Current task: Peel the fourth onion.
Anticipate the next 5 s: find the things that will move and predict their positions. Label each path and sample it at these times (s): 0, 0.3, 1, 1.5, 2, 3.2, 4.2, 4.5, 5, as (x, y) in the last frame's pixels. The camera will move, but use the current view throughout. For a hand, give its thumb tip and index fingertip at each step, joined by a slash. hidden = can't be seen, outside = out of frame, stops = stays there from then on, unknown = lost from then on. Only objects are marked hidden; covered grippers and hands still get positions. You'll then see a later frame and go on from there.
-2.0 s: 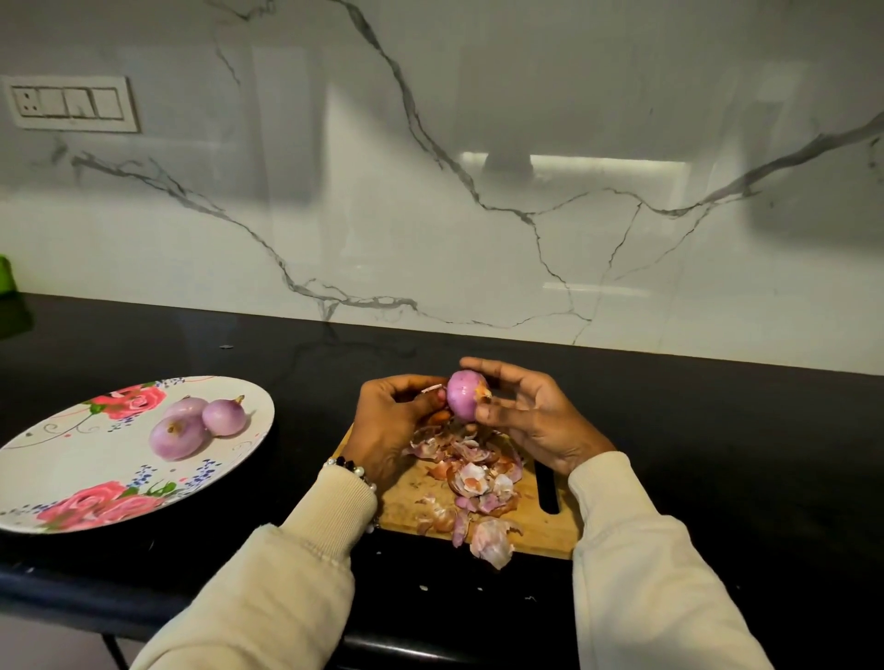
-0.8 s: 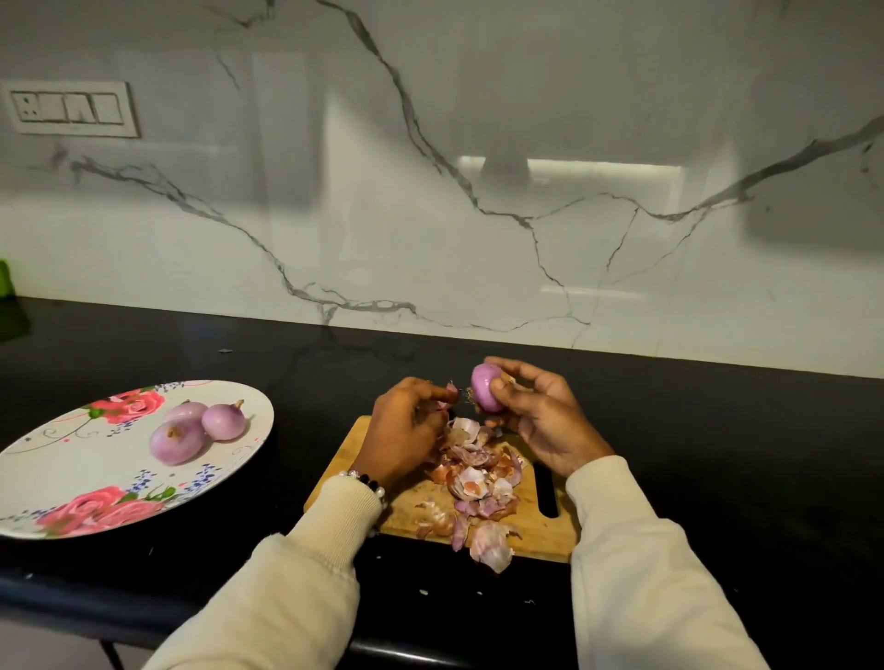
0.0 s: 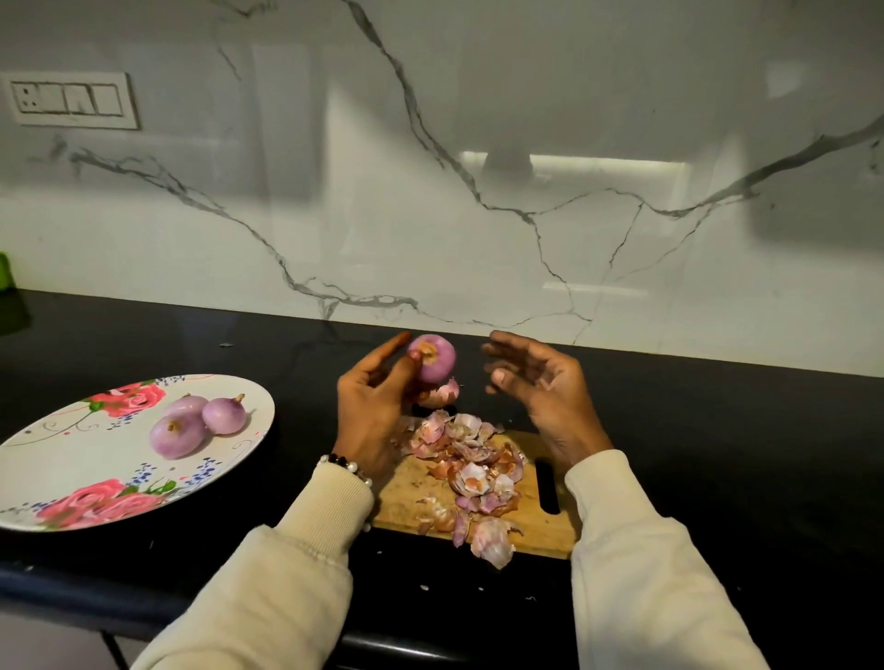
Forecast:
small red onion: (432, 359) (436, 364) (460, 396) (459, 395) (465, 395) (465, 382) (462, 381) (456, 379) (463, 383)
left hand: (419, 355)/(412, 336) (426, 362)/(424, 344) (459, 403)/(447, 367) (446, 398)/(443, 358) (454, 400)/(445, 372) (448, 389)/(448, 370) (439, 385)/(441, 373) (437, 389)/(433, 380) (435, 379)/(434, 379)
right hand: (491, 378)/(493, 336) (478, 388)/(478, 348) (468, 417)/(460, 370) (460, 417)/(457, 369) (468, 414)/(468, 368) (464, 399)/(472, 361) (457, 398)/(473, 357) (450, 397)/(465, 357) (463, 399)/(470, 360)

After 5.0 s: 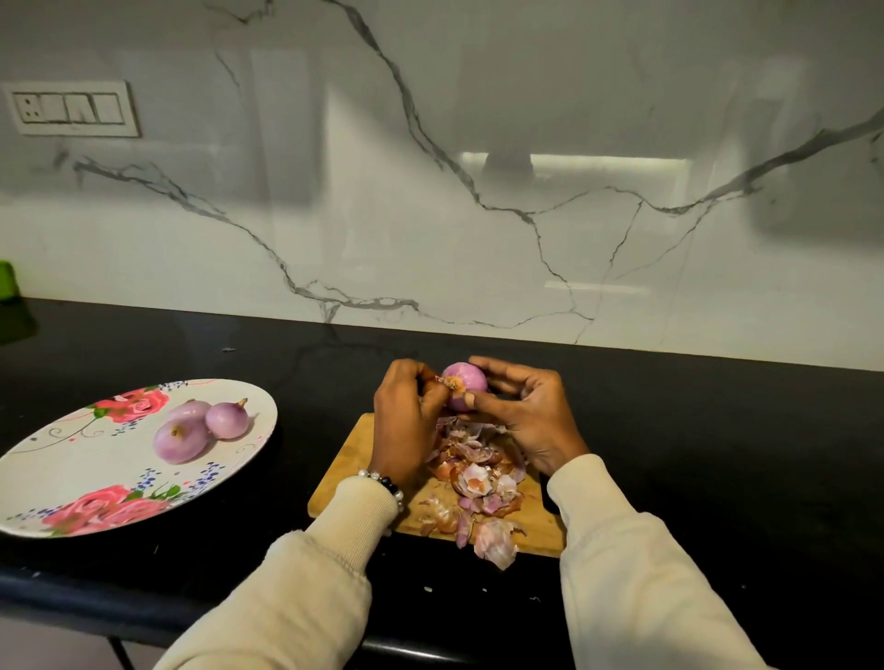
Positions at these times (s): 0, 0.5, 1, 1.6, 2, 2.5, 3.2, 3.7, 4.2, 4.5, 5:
small red onion: (464, 384) (469, 385) (467, 387) (465, 403) (465, 403) (474, 380) (472, 404) stops
left hand: (437, 380)/(435, 381) (423, 379)/(439, 388) (439, 377)/(451, 377) (453, 402)/(458, 397) (449, 404)/(459, 402) (449, 376)/(466, 380) (456, 415)/(457, 380) (449, 401)/(456, 384) (457, 393)/(462, 374) (462, 412)/(465, 385) (453, 402)/(458, 377)
right hand: (464, 400)/(471, 361) (477, 399)/(473, 367) (474, 398)/(471, 366) (473, 414)/(467, 377) (476, 411)/(467, 377) (487, 389)/(479, 360) (465, 425)/(463, 384) (467, 427)/(462, 388) (469, 430)/(465, 380) (468, 436)/(462, 387) (469, 433)/(462, 386)

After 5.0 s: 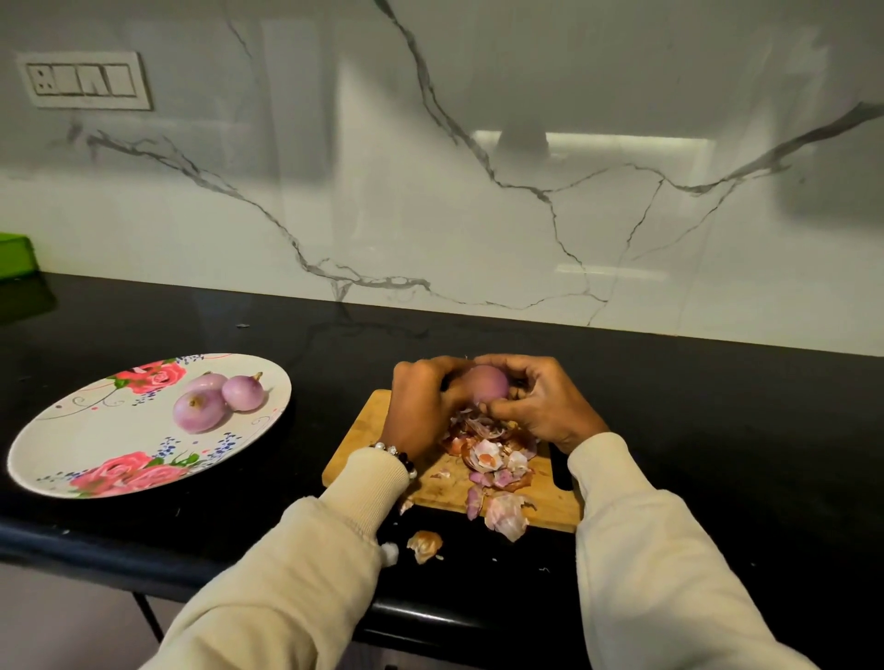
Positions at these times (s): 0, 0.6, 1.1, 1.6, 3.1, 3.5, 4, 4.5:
small red onion: (485, 384) (479, 380) (486, 373) (491, 363) (494, 392) (491, 384) (492, 368) (489, 377)
left hand: (465, 379)/(471, 354) (449, 364)/(458, 354) (473, 379)/(475, 370) (451, 370)/(464, 362) (474, 385)/(477, 369) (468, 375)/(471, 370) (437, 350)/(457, 367) (465, 372)/(476, 373)
right hand: (481, 410)/(474, 364) (485, 403)/(471, 355) (482, 387)/(480, 347) (498, 369)/(482, 346) (479, 411)/(475, 368) (477, 405)/(476, 357) (491, 387)/(491, 341) (481, 399)/(478, 351)

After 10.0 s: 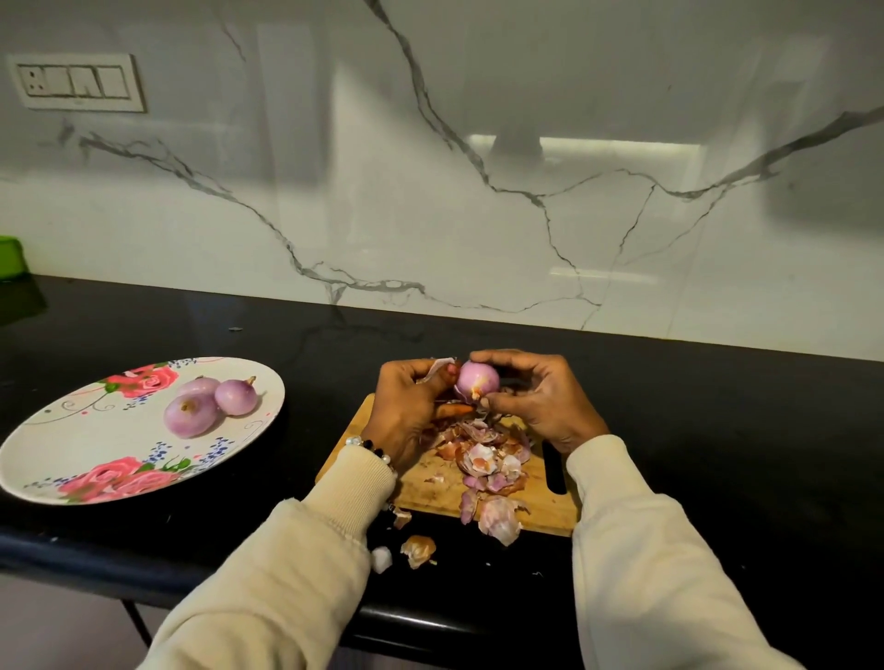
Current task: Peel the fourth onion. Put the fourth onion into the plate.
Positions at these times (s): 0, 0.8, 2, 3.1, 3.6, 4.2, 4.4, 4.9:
small red onion: (478, 381) (484, 378) (484, 377) (490, 362) (490, 388) (320, 348) (232, 397) (212, 422)
left hand: (454, 368)/(465, 370) (460, 374)/(468, 373) (453, 377)/(461, 368) (413, 383)/(433, 377) (449, 379)/(442, 383) (237, 369)/(246, 362) (118, 403)/(116, 384) (124, 409)/(125, 407)
right hand: (478, 404)/(473, 356) (473, 399)/(475, 356) (481, 402)/(479, 352) (495, 366)/(486, 356) (477, 404)/(489, 365) (298, 357)/(329, 321) (208, 417)/(238, 369) (202, 423)/(235, 402)

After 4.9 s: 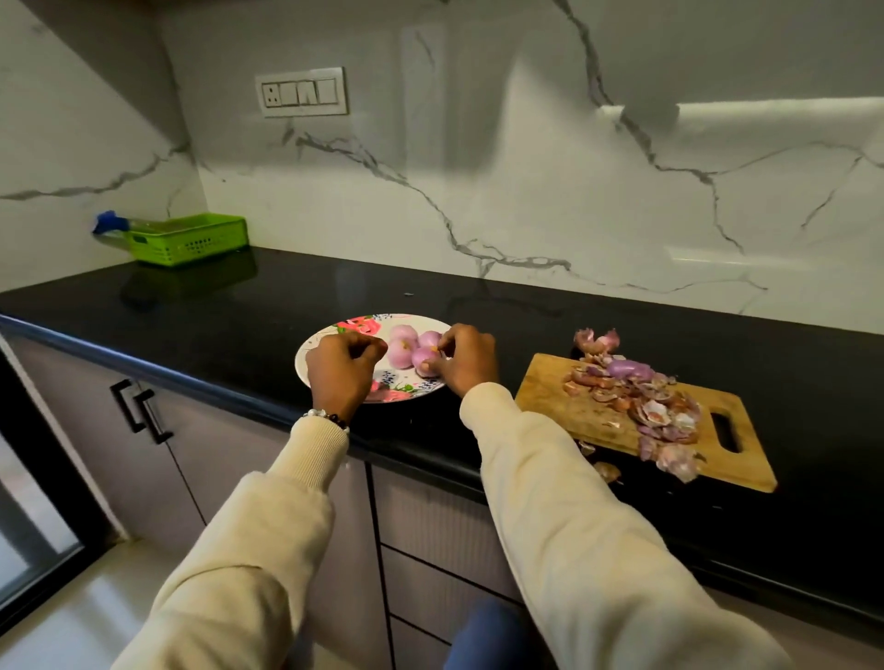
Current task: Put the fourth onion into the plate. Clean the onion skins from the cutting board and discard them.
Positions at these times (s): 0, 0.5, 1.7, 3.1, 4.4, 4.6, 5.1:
wooden cutting board: (641, 419) (641, 419) (657, 338) outside outside outside outside
pile of onion skins: (638, 402) (638, 402) (645, 422) (607, 413) (607, 413) (607, 413) (629, 420)
left hand: (381, 342)/(378, 342) (520, 357)/(527, 350) (539, 308)/(538, 284) (876, 418)/(846, 367) outside/(821, 430) (853, 416)/(823, 393) (613, 496)/(603, 374)
right hand: (424, 359)/(442, 347) (653, 355)/(646, 357) (761, 342)/(791, 315) outside outside outside (648, 438)/(709, 383)

